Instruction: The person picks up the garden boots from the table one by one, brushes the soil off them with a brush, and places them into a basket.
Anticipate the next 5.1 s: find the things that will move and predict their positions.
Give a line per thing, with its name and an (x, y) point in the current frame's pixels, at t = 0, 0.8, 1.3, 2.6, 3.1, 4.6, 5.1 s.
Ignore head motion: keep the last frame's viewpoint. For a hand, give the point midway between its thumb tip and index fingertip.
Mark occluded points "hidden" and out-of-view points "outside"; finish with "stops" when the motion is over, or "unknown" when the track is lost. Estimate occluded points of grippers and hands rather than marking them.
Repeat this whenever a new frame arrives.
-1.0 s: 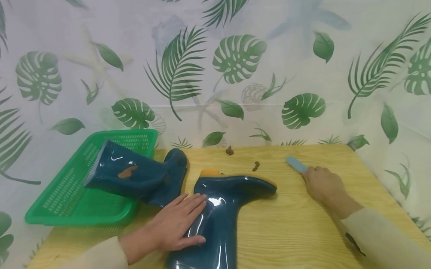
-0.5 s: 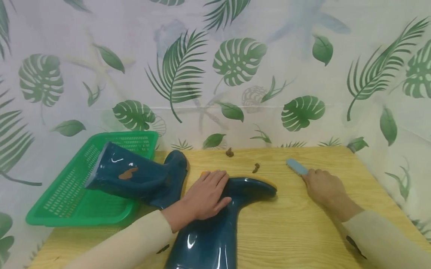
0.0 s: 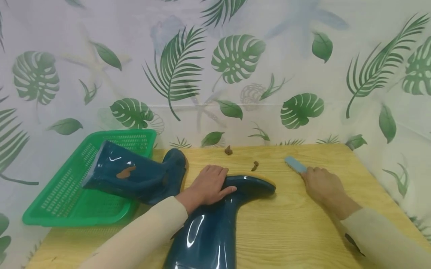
clean blue rubber boot: (215, 211) (215, 213) (215, 208) (169, 168) (118, 151) (81, 164) (72, 167)
left hand: (236, 176) (235, 177) (230, 168) (168, 114) (111, 99) (83, 155) unknown

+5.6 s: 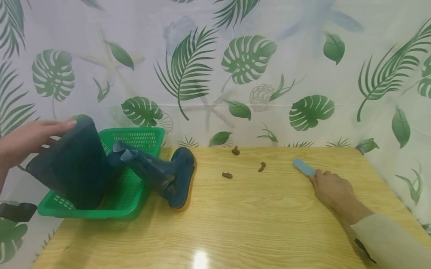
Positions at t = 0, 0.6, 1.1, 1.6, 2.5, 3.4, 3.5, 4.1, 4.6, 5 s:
clean blue rubber boot: (75, 168) (68, 173) stops
blue rubber boot with mud patch: (158, 175) (158, 175) (158, 175) (159, 179) (167, 169) (175, 177) (176, 177) (218, 210) (216, 211) (210, 201)
long brown clump of soil: hidden hidden hidden hidden hidden hidden hidden hidden (282, 246) (272, 220)
left hand: (89, 127) (90, 129) (118, 139) (131, 151) (159, 139) (173, 142) (176, 142) (220, 174) (216, 158) (204, 148)

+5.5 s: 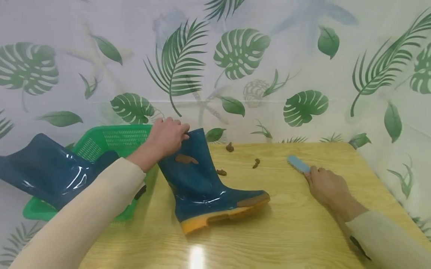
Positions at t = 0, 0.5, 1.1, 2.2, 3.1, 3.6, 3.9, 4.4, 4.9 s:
light blue brush: (298, 164) (298, 164) (295, 165) (277, 183) (276, 185) (272, 184) (277, 184) (273, 183) hidden
long brown clump of soil: (253, 200) (244, 189) stops
left hand: (195, 137) (200, 144) (220, 182) (227, 201) stops
right hand: (309, 173) (309, 173) (308, 172) (290, 180) (289, 180) stops

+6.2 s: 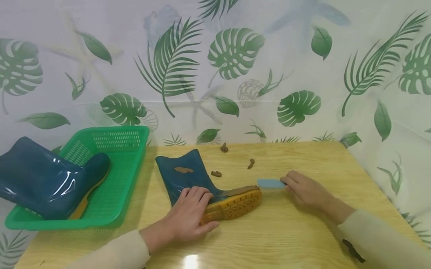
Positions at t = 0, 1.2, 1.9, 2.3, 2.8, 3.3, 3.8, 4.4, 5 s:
light blue brush: (271, 184) (268, 184) (267, 183) (265, 183) stops

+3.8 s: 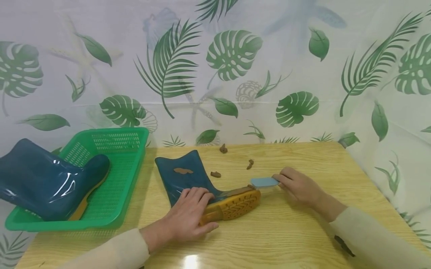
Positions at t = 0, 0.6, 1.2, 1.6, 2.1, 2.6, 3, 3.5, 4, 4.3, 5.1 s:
light blue brush: (263, 182) (263, 182) (261, 183) (259, 185) (257, 185) (256, 186) (255, 186) (254, 186) (253, 186) (251, 186) (246, 187)
long brown clump of soil: (238, 191) (237, 191) (237, 191) (235, 192) (235, 192) (234, 192) (234, 192) (233, 193) (232, 192) (232, 192) (229, 193)
right hand: (277, 177) (276, 178) (275, 178) (273, 180) (271, 180) (270, 180) (269, 180) (268, 181) (267, 181) (267, 181) (262, 182)

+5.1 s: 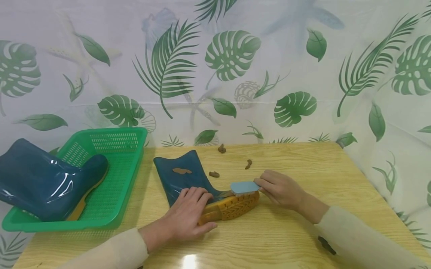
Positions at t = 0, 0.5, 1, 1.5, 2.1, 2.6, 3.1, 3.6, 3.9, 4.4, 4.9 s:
light blue brush: (244, 188) (245, 184) (245, 178) (245, 183) (238, 185) (223, 174) (237, 169) (239, 162) (243, 160) (249, 169) (248, 168)
long brown clump of soil: (227, 194) (228, 193) (217, 184) (217, 184) (217, 184) (217, 185) (226, 177) stops
left hand: (222, 203) (222, 203) (222, 203) (222, 203) (222, 204) (221, 203) (221, 202) (221, 202) (221, 203) (221, 199) (205, 160)
right hand: (260, 182) (260, 179) (262, 175) (261, 177) (254, 179) (238, 170) (249, 164) (252, 160) (258, 159) (263, 167) (264, 167)

